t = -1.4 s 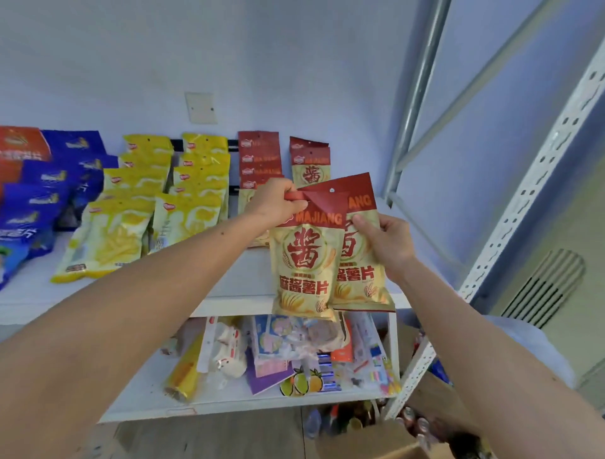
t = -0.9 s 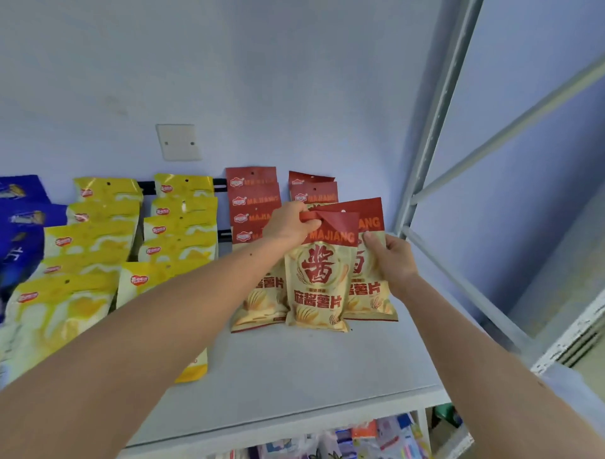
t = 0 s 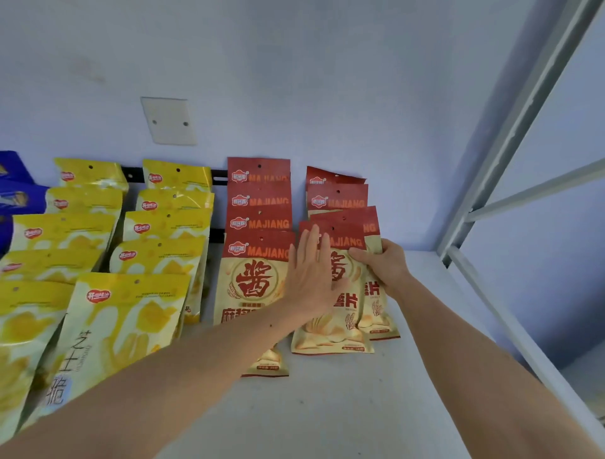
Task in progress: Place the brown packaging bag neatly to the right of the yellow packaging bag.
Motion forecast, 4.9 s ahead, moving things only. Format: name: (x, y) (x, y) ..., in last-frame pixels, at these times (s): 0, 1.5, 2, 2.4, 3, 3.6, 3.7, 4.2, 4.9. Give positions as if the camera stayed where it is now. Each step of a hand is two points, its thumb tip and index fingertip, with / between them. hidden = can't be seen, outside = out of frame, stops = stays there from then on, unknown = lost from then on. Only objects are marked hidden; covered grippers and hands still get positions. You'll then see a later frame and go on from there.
brown Majiang chip bag: (333, 286) (342, 303) (345, 304) (346, 309) (344, 308) (345, 305) (346, 304) stops
brown Majiang chip bag: (372, 274) (340, 231) (341, 231) (335, 227) stops
left hand: (348, 272)/(324, 228) (370, 343)/(352, 285) (368, 339)/(354, 287) (385, 326)/(369, 273) (386, 319)/(373, 271) (381, 302)/(375, 263) (378, 302)/(374, 262) (295, 318)/(297, 280) (281, 324)/(284, 285)
right hand: (349, 254)/(358, 247) (364, 275)/(350, 281) (366, 280)/(349, 286) (377, 237)/(368, 246) (345, 205)/(342, 217) (354, 199)/(354, 208) (352, 198)/(359, 206) (284, 234)/(300, 227) (286, 239)/(299, 228)

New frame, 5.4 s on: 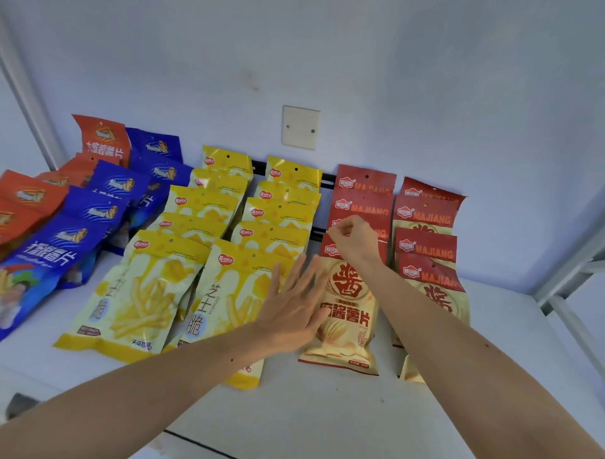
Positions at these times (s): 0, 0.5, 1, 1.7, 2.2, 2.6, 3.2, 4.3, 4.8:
left hand: (329, 305)/(329, 264) (263, 321)/(269, 277) (268, 320)/(273, 276) (256, 324)/(271, 280) (256, 314)/(265, 271) (197, 286)/(211, 247) (169, 286)/(188, 251) (163, 286)/(185, 253) (177, 221)/(172, 198)
right hand: (332, 228)/(337, 226) (283, 248)/(306, 250) (293, 253)/(302, 251) (279, 257)/(303, 251) (282, 245)/(310, 237) (229, 215)/(249, 207) (194, 203)/(210, 189) (199, 199)/(214, 189) (212, 207)/(236, 202)

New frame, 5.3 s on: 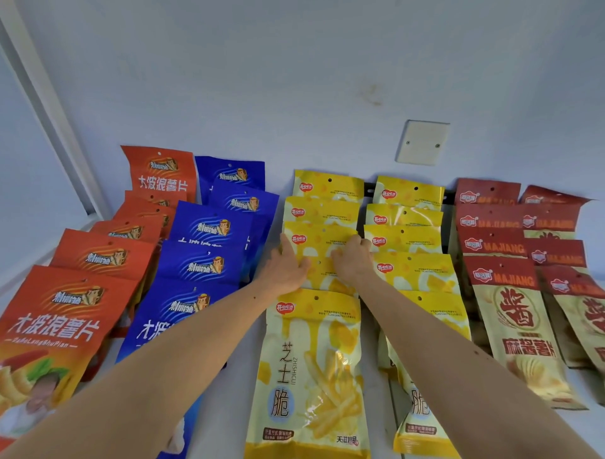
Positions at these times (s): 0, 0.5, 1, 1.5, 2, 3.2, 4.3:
blue wavy chip bag: (170, 322) (170, 322) (170, 322) (170, 322) (170, 322) (170, 322) (195, 364)
left hand: (307, 258)/(281, 232) (310, 259)/(287, 230) (289, 262)/(270, 229) (206, 278)/(201, 241) (207, 288)/(210, 251) (202, 289)/(202, 251) (175, 375)/(182, 322)
right hand: (335, 249)/(353, 240) (336, 252)/(353, 238) (324, 246)/(335, 228) (236, 242)/(253, 238) (227, 217)/(253, 235) (232, 215)/(238, 234) (219, 306)/(233, 319)

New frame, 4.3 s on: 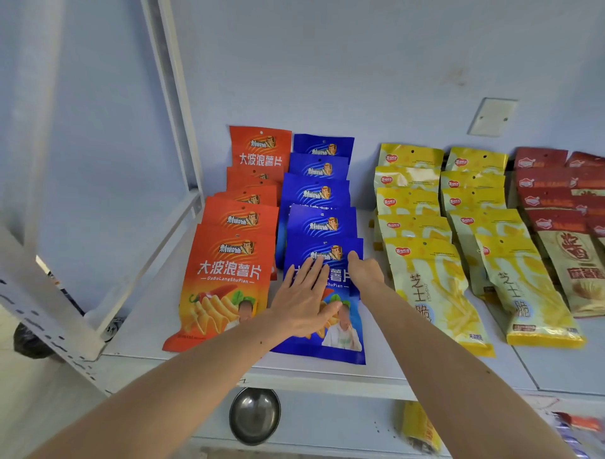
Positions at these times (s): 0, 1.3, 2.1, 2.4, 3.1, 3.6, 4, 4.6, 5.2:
orange wavy chip bag: (222, 287) (226, 288) (235, 298) (235, 298) (235, 298) (235, 298) (235, 292) (232, 293) (229, 276)
orange wavy chip bag: (240, 218) (240, 218) (240, 218) (240, 218) (240, 218) (240, 218) (241, 206) (226, 212) (228, 205)
left hand: (337, 298)/(326, 263) (286, 273)/(273, 237) (262, 248)/(256, 220) (263, 249)/(258, 221) (266, 244)/(260, 216) (268, 244)/(257, 211) (263, 243)/(255, 215) (258, 283)/(257, 244) (260, 279)/(263, 246)
right hand: (348, 252)/(353, 264) (306, 228)/(334, 213) (248, 189)/(262, 181) (252, 182)/(268, 176) (240, 186)/(249, 187) (224, 185)/(241, 190) (228, 193)/(237, 189) (230, 234)/(235, 228) (232, 216)/(237, 211)

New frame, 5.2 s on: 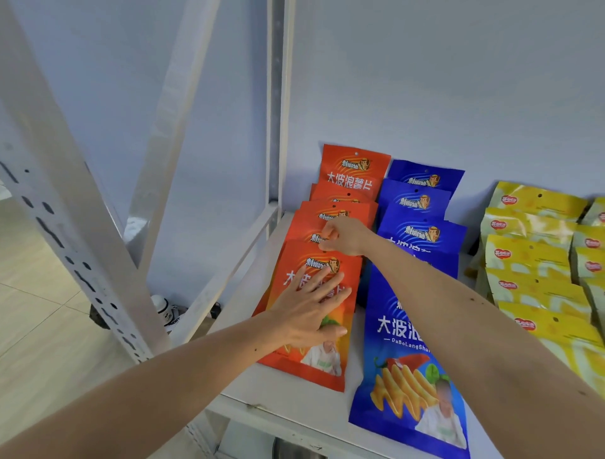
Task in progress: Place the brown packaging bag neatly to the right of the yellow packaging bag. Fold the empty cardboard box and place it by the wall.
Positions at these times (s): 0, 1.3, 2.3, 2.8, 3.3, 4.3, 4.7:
blue wavy chip bag: (411, 360) (407, 341) (412, 336) (420, 351) (420, 351) hidden hidden
orange wavy chip bag: (317, 232) (328, 241) (328, 241) (328, 241) (328, 241) hidden hidden
left hand: (346, 326)/(350, 284) (353, 373)/(357, 320) (364, 375)/(359, 312) (344, 457)/(343, 381) outside/(326, 428) unknown
right hand: (318, 244)/(322, 237) (369, 393)/(395, 345) (380, 375)/(410, 327) outside/(486, 421) outside unknown

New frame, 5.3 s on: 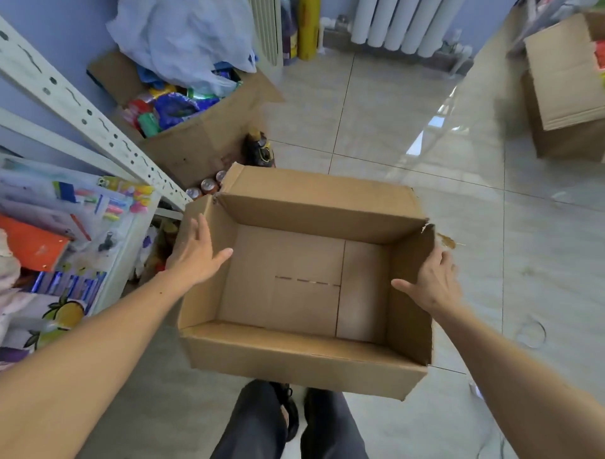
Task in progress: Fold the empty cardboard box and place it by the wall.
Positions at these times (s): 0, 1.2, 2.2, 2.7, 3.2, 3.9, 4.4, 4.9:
empty cardboard box: (307, 284) (328, 256) (469, 170) (458, 75) (427, 53) (385, 100) (384, 95) (384, 92)
left hand: (229, 248)/(198, 213) (195, 199)/(190, 152) (347, 125)/(330, 94) (367, 20)/outside (358, 0)/outside (333, 63)/(330, 49) (335, 59)/(333, 45) (337, 59)/(334, 46)
right hand: (393, 283)/(439, 250) (491, 254)/(526, 198) outside outside (541, 15)/outside (455, 86)/(464, 64) (449, 82)/(460, 62) (447, 79)/(459, 67)

